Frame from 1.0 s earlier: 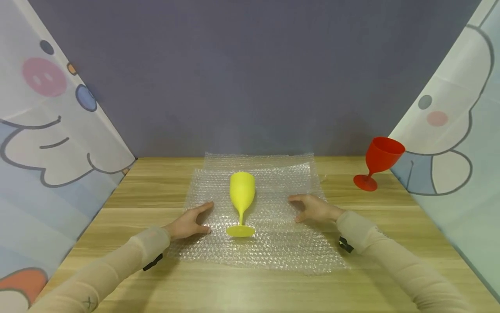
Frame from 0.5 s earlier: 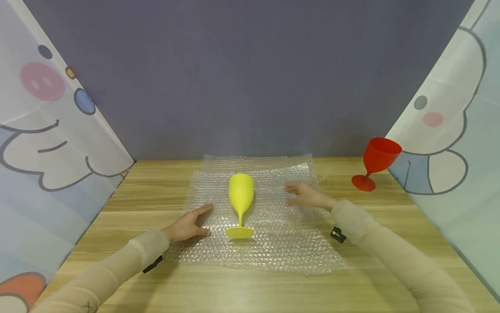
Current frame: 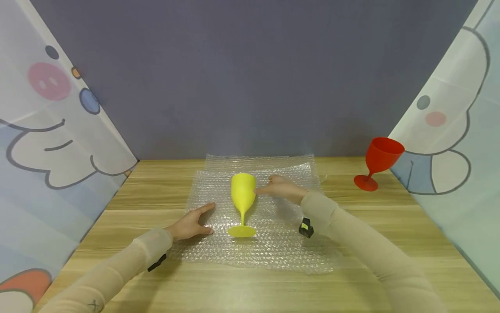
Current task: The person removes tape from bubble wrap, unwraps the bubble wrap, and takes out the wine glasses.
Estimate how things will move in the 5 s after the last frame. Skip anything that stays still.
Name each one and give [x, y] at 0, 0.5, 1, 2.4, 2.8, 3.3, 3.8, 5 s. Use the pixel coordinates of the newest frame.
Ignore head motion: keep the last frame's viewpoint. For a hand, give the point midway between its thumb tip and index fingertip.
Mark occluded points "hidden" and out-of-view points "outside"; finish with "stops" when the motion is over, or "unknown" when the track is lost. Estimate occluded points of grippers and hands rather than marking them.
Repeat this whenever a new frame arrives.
yellow plastic wine glass: [243, 199] [243, 199] [241, 200] [244, 196] [250, 191] [259, 186] [280, 180] [350, 167]
right hand: [262, 186] [242, 186] [236, 188] [236, 184] [242, 178] [257, 171] [281, 169] [359, 156]

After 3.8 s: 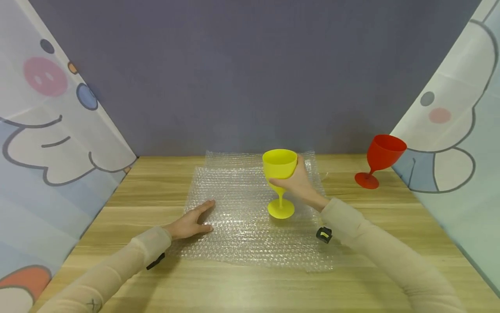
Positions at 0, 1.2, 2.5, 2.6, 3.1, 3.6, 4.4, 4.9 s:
yellow plastic wine glass: [280, 177] [351, 165] [395, 180] [398, 181] [401, 180] [397, 179] stops
right hand: [281, 167] [361, 153] [408, 170] [412, 172] [416, 171] [411, 169] [410, 169] [404, 182]

